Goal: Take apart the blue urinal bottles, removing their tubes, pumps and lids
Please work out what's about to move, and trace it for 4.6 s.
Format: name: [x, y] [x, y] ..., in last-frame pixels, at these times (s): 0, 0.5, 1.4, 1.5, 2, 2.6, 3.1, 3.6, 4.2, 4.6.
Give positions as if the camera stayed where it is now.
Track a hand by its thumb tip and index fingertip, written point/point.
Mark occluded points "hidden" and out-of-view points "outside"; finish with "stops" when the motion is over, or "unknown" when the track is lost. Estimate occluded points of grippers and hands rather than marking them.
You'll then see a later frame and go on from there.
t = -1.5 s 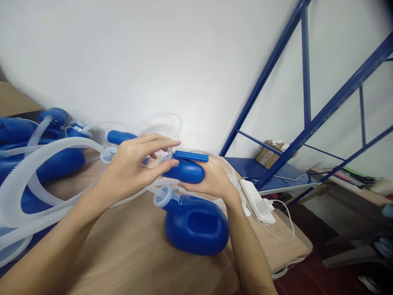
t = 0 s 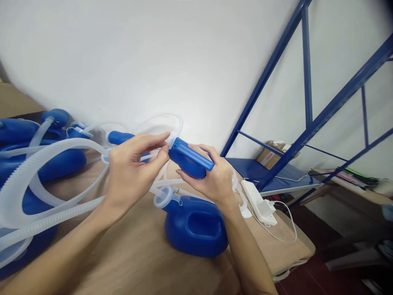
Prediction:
small blue urinal receiver with handle and lid: [190, 160] [188, 161] [190, 165] [190, 165] [188, 172] [190, 169] [192, 161] [198, 155] [213, 158] [212, 158]
left hand: [167, 146]/[173, 135] [171, 145]/[171, 136] [174, 147]/[175, 141] [174, 148]/[175, 143] [172, 156]/[173, 153] [174, 159]/[177, 150] [177, 155]/[184, 147] [176, 164]/[193, 147] [187, 189]/[218, 176] [189, 188]/[216, 177]
right hand: [177, 169]/[186, 145] [177, 169]/[185, 145] [177, 171]/[187, 147] [177, 172]/[187, 147] [176, 178]/[181, 156] [179, 176]/[184, 153] [184, 167]/[189, 147] [186, 160]/[193, 143] [206, 164]/[216, 158] [208, 165]/[214, 158]

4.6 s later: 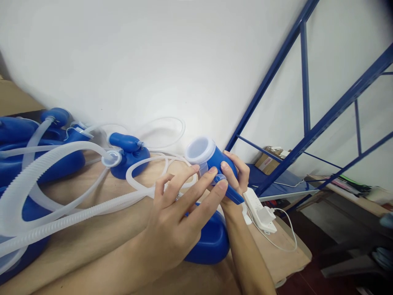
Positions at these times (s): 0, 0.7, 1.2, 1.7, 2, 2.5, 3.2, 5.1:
small blue urinal receiver with handle and lid: [219, 166] [211, 167] [204, 178] [198, 178] [197, 178] [203, 176] [203, 171] [181, 171]
left hand: [195, 196]/[224, 186] [209, 200]/[224, 189] [194, 174]/[200, 165] [192, 168]/[189, 165] [192, 165]/[188, 164] [195, 168]/[192, 161] [193, 176]/[191, 150] [178, 157]/[175, 164]
right hand: [213, 171]/[221, 166] [210, 173]/[212, 166] [190, 193]/[197, 159] [188, 195]/[189, 162] [188, 195]/[188, 162] [193, 192]/[194, 160] [190, 186]/[196, 156] unknown

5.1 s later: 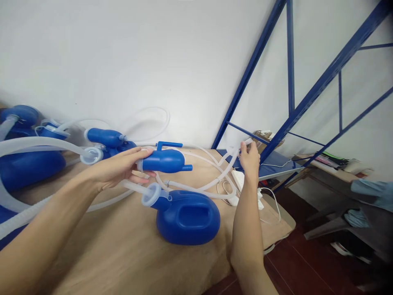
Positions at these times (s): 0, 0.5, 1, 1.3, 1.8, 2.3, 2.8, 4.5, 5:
small blue urinal receiver with handle and lid: [164, 161] [155, 157] [134, 132] [139, 137] [145, 141] [148, 147] [146, 139] [157, 156] [163, 163]
large blue urinal bottle: [187, 218] [187, 218] [187, 218] [177, 221] [169, 224] [175, 216] stops
translucent corrugated tube with connector: [132, 186] [132, 186] [132, 186] [132, 186] [132, 186] [197, 187] [200, 148] [205, 155] [214, 156]
translucent corrugated tube: hidden [217, 178] [206, 184] stops
left hand: [158, 147]/[158, 155] [151, 146]/[146, 146] [123, 128]/[113, 120] [132, 132]/[122, 125] [138, 135]/[129, 129] [143, 138]/[138, 134] [133, 125]/[134, 129] [145, 174]/[133, 143] unknown

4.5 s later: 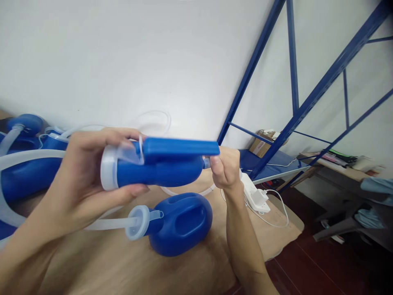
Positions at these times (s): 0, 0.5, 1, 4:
small blue urinal receiver with handle and lid: [160, 166] [166, 171] [170, 175] hidden
translucent corrugated tube with connector: [209, 162] [217, 162] [205, 157] [208, 162]
right hand: [213, 154]/[209, 167] [215, 148]/[214, 167] [210, 144]/[214, 164] [187, 171]/[186, 157]

